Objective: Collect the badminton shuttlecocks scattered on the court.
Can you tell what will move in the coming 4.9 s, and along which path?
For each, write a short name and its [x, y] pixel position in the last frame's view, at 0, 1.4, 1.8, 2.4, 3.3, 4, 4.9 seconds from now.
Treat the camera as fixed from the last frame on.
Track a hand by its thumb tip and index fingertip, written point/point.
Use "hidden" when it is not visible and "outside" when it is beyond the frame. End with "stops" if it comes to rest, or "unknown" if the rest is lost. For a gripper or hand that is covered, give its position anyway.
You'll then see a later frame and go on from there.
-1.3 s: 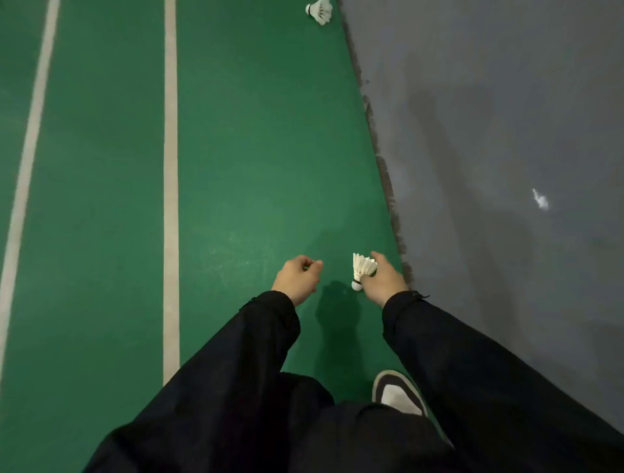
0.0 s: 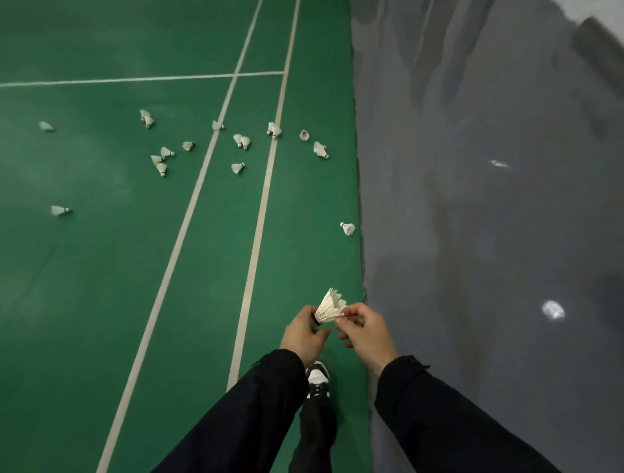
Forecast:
white feather shuttlecock: [331, 306] [359, 225] [356, 229] [341, 159] hidden hidden hidden
white feather shuttlecock: [348, 228] [347, 228] [348, 238] [334, 175] hidden hidden hidden
stack of white shuttlecocks: hidden hidden hidden hidden [295, 70] [299, 133] [294, 138]
white feather shuttlecock: [321, 152] [321, 152] [321, 152] [321, 152] [321, 152] [319, 153] [306, 135]
left hand: [325, 332]/[321, 317] [343, 226]/[343, 219] [341, 233]/[346, 228] [336, 168]/[335, 162] [300, 76]/[293, 69] [304, 133]/[296, 129] [299, 138]/[291, 133]
right hand: [338, 321]/[340, 321] [356, 223]/[363, 223] [352, 228]/[359, 227] [335, 156]/[338, 151] [287, 58]/[291, 62] [316, 144]/[314, 138] [303, 126]/[305, 129]

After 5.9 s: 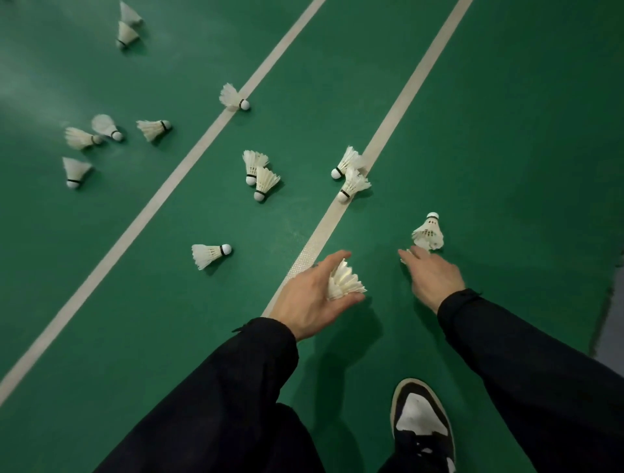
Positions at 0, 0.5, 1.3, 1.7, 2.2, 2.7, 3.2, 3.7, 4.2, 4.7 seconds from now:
stack of white shuttlecocks: [344, 281] [379, 277] [362, 266] [374, 274] [271, 285] [138, 358] [185, 317] [179, 267] hidden hidden
white feather shuttlecock: [422, 245] [402, 258] hidden hidden hidden hidden hidden hidden hidden hidden
white feather shuttlecock: [429, 231] [429, 231] [425, 234] [392, 262] hidden hidden hidden hidden hidden hidden
white feather shuttlecock: [210, 255] [210, 255] [210, 255] [210, 255] [210, 255] [201, 255] [193, 262] [229, 222] hidden hidden
left hand: [360, 290]/[345, 250] [396, 285]/[378, 245] [371, 275]/[354, 257] [385, 290]/[370, 255] [282, 294]/[275, 272] [148, 364]/[142, 358] [194, 325]/[184, 321] [202, 288]/[194, 259] unknown
right hand: [427, 271]/[405, 251] [408, 268]/[406, 262] [444, 249]/[430, 235] [395, 265]/[386, 263] [273, 284]/[258, 289] [215, 268]/[183, 250] [188, 268]/[189, 274] [200, 238]/[209, 250] unknown

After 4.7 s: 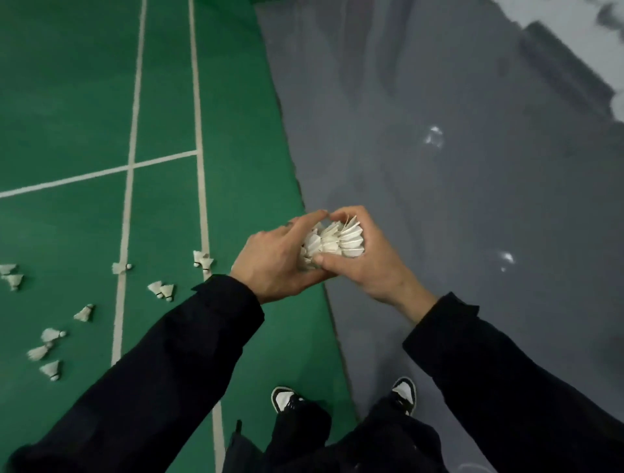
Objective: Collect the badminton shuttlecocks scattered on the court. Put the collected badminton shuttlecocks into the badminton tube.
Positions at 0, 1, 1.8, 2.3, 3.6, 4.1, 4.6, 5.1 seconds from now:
stack of white shuttlecocks: [333, 241] outside outside outside outside outside outside outside
left hand: [337, 266]/[323, 211] outside outside outside outside outside outside outside
right hand: [315, 260]/[332, 221] outside outside outside outside outside outside outside

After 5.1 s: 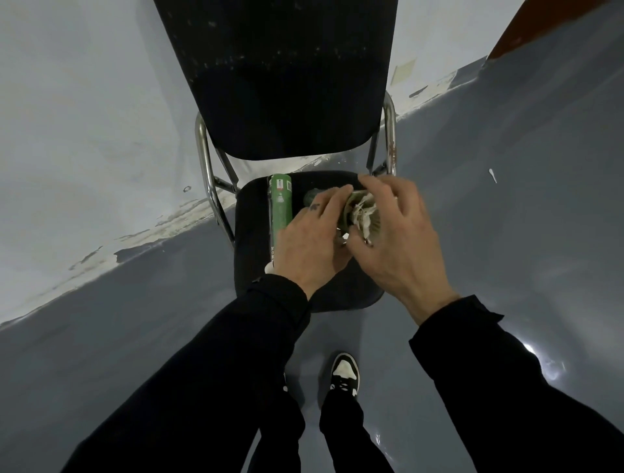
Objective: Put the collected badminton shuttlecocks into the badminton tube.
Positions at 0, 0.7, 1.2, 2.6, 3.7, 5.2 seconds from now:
stack of white shuttlecocks: [362, 215] [349, 207] [343, 216] [249, 163] [303, 230] hidden
green shuttlecock tube: [336, 203] [343, 213] [338, 221] [318, 220] [309, 236] [296, 233]
left hand: [353, 241]/[344, 186] [362, 229]/[327, 188] [351, 241]/[320, 200] [270, 123]/[250, 141] [292, 228]/[293, 202] [340, 236]/[314, 259]
right hand: [348, 229]/[362, 178] [399, 249]/[396, 247] [356, 258]/[352, 247] [290, 241]/[320, 190] [278, 245]/[313, 207] [288, 258]/[308, 219]

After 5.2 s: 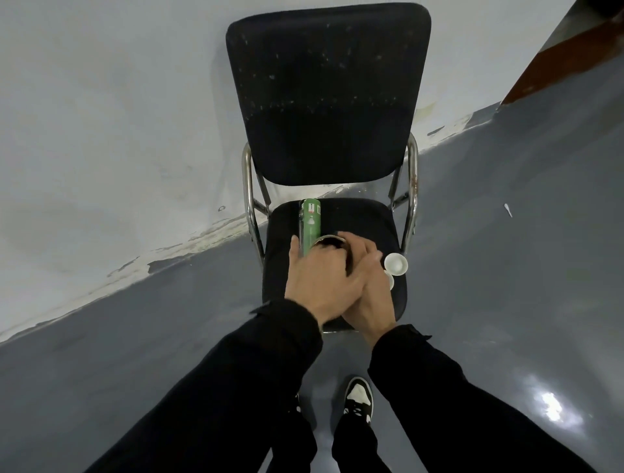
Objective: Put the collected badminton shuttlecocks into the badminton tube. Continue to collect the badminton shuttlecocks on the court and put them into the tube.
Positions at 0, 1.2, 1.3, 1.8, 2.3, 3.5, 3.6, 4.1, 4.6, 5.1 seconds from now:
green shuttlecock tube: [331, 250] outside outside hidden hidden hidden hidden hidden hidden outside
left hand: [375, 251]/[348, 272] outside outside unknown
right hand: [326, 270]/[344, 238] outside unknown

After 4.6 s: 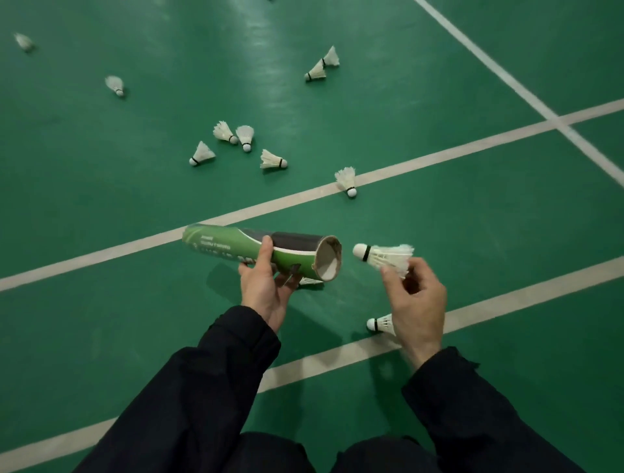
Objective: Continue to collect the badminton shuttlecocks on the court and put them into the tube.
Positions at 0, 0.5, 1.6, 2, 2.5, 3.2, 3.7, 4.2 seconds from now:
white feather shuttlecock: [385, 257] [336, 251] hidden hidden hidden hidden hidden hidden
white feather shuttlecock: [382, 325] hidden [384, 286] [337, 265] hidden hidden hidden hidden
green shuttlecock tube: [263, 250] [272, 256] [271, 268] [269, 267] [268, 276] [250, 278] [240, 295] [195, 288]
left hand: [271, 239]/[267, 249] [273, 246]/[276, 255] [276, 259]/[267, 268] [272, 254]/[271, 262] [277, 264]/[261, 271] [160, 258]/[136, 272] [143, 279]/[148, 280] [130, 297]/[151, 308]
right hand: [381, 267]/[384, 265] [332, 279]/[325, 269] [383, 294]/[385, 299] [339, 289]/[341, 287] [289, 312]/[283, 303] [317, 297]/[305, 284] [302, 315]/[305, 288] [308, 243]/[304, 251]

